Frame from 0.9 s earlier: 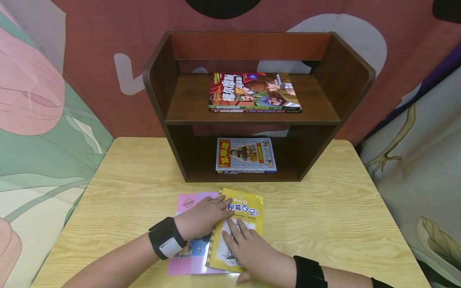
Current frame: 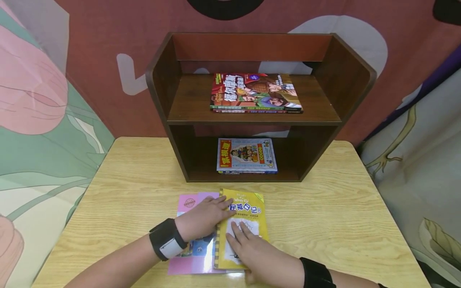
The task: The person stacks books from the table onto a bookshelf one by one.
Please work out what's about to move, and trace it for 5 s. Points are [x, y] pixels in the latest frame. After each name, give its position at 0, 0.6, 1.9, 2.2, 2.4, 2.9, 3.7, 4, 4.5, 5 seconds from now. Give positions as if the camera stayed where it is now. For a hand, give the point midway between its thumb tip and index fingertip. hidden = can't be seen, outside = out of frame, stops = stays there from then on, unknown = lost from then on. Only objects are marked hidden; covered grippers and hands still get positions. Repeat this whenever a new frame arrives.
yellow diary book: [242, 229] [245, 226] [251, 215] [256, 211] [260, 203] [257, 159] [248, 149] stops
pink book with blue whale cover: [204, 247] [204, 247] [204, 247] [204, 247] [204, 247] [204, 247] [204, 247] [204, 247] [204, 247] [225, 228]
left hand: [229, 218] [233, 222] [243, 229] [239, 211] [238, 202] [241, 161] [239, 156] [238, 163] [235, 164] [223, 207]
right hand: [237, 256] [241, 250] [261, 231] [267, 222] [270, 209] [271, 165] [262, 154] [257, 162] [255, 165] [220, 241]

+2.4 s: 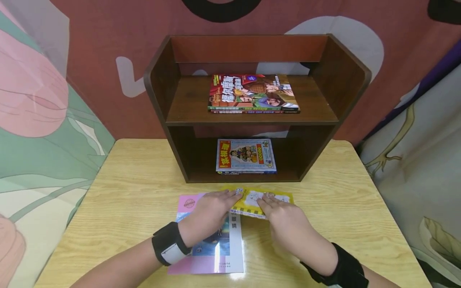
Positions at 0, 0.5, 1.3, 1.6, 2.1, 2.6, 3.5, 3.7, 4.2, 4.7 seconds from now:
yellow diary book: [258, 202] [254, 159] [246, 150] stops
pink book with blue whale cover: [218, 241] [218, 241] [218, 241] [218, 241] [218, 241] [223, 223] [237, 217] [240, 218] stops
left hand: [237, 202] [240, 161] [238, 156] [237, 164] [234, 165] [222, 207] [212, 223] [213, 223] [216, 222] [219, 223]
right hand: [268, 209] [270, 165] [261, 155] [256, 162] [254, 165] [219, 241] [225, 269] [232, 257] [235, 248] [240, 235]

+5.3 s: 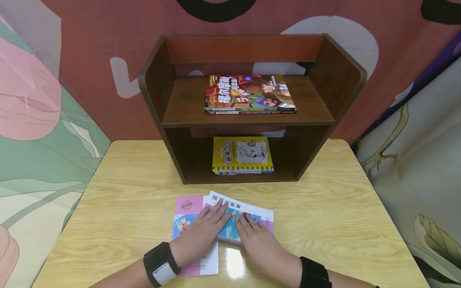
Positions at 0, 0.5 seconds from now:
right hand: [243, 231] [250, 222]

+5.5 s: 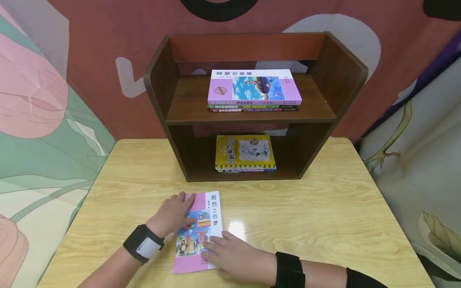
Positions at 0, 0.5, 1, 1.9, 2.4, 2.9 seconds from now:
pink book with colorful city cover: [198, 231] [224, 221] [225, 220] [229, 217] [232, 211] [240, 181]
left hand: [197, 209] [195, 221] [198, 231] [217, 222] [221, 212] [228, 184]
right hand: [210, 264] [225, 247] [231, 242] [235, 230] [248, 211] [262, 183]

